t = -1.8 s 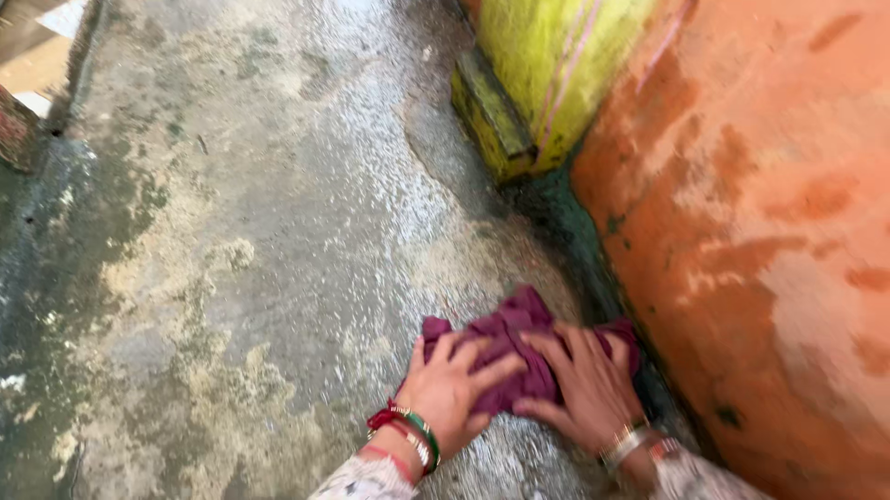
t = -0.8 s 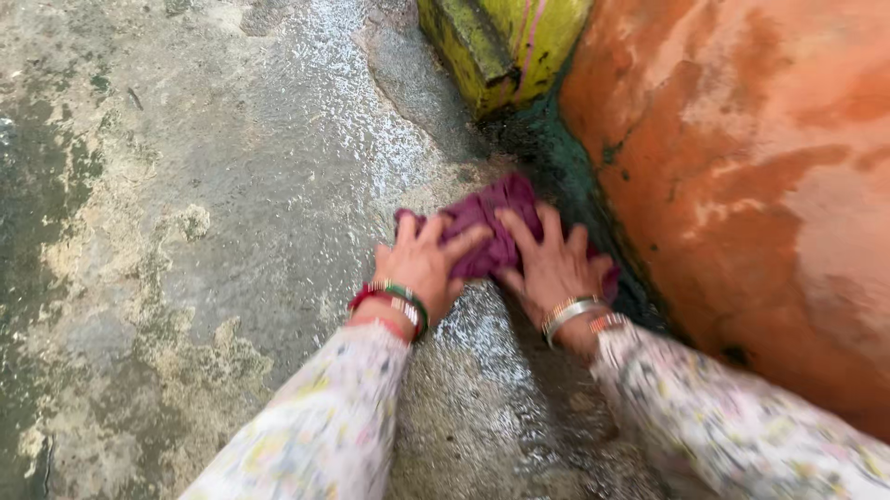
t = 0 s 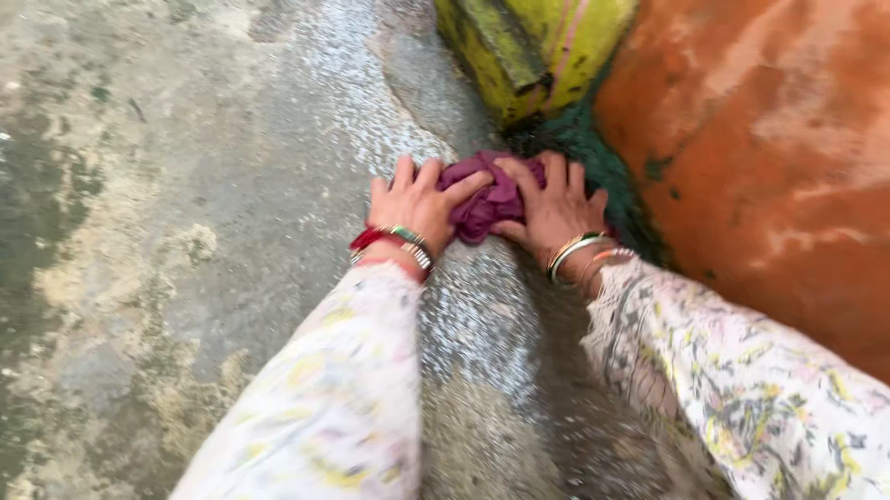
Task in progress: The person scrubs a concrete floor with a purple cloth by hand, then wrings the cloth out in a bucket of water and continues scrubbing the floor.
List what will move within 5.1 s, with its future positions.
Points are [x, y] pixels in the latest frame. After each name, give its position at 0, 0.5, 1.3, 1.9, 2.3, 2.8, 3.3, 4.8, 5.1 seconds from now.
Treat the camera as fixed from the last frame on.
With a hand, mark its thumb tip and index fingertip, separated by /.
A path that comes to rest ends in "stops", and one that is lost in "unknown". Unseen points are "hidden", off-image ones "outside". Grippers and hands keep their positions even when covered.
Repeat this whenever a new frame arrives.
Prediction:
purple cloth: [487, 197] [470, 308] [334, 192] [323, 408] [252, 421] [215, 336] [168, 209] [132, 300] [166, 375]
left hand: [460, 224]/[490, 181] [415, 366]/[456, 306] [305, 227]/[325, 170] [284, 474]/[301, 397] [157, 443]/[187, 390] [304, 353]/[314, 305] [232, 206]/[219, 169] [213, 291]/[205, 248] [269, 392]/[276, 341]
right hand: [499, 236]/[506, 168] [492, 361]/[481, 287] [350, 228]/[348, 162] [367, 449]/[342, 376] [304, 340]/[317, 276] [387, 276]/[396, 221] [378, 266]/[386, 206] [333, 291]/[337, 228] [363, 303]/[352, 248]

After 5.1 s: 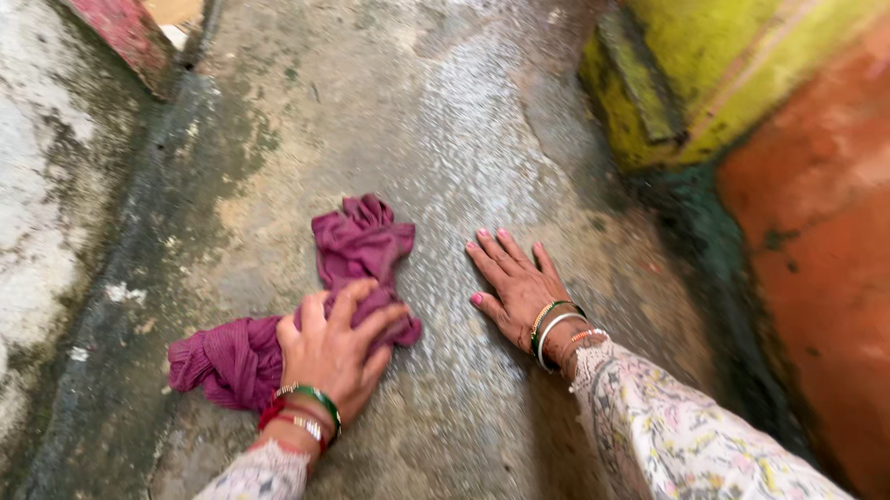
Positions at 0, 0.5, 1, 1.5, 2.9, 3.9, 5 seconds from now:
purple cloth: [313, 312] [402, 240] [281, 238] [247, 368] outside hidden hidden
left hand: [386, 349]/[403, 307] [473, 263]/[503, 234] [328, 221]/[319, 173] [293, 368]/[284, 309] outside unknown
right hand: [474, 293]/[473, 241] [511, 257]/[530, 215] [495, 268]/[524, 222] [489, 267]/[518, 216] outside unknown

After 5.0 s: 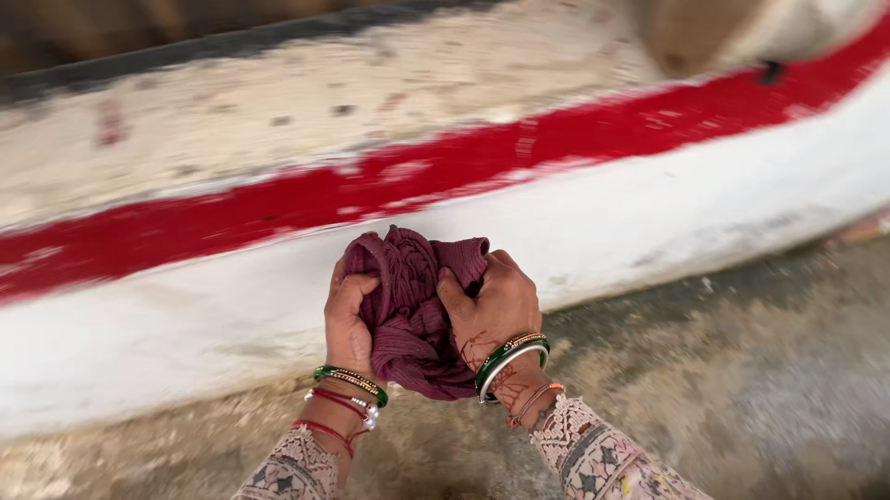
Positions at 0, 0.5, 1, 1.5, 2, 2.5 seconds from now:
purple cloth: [413, 308] [263, 368] [227, 386] [193, 392] [69, 411] [98, 406]
left hand: [366, 280]/[367, 251] [198, 362]/[207, 358] [148, 379]/[133, 362] [123, 374]/[91, 364] outside [3, 416]/outside
right hand: [442, 274]/[467, 286] [270, 323]/[313, 321] [220, 348]/[260, 333] [183, 350]/[210, 344] [53, 375]/[61, 355] [88, 372]/[104, 362]

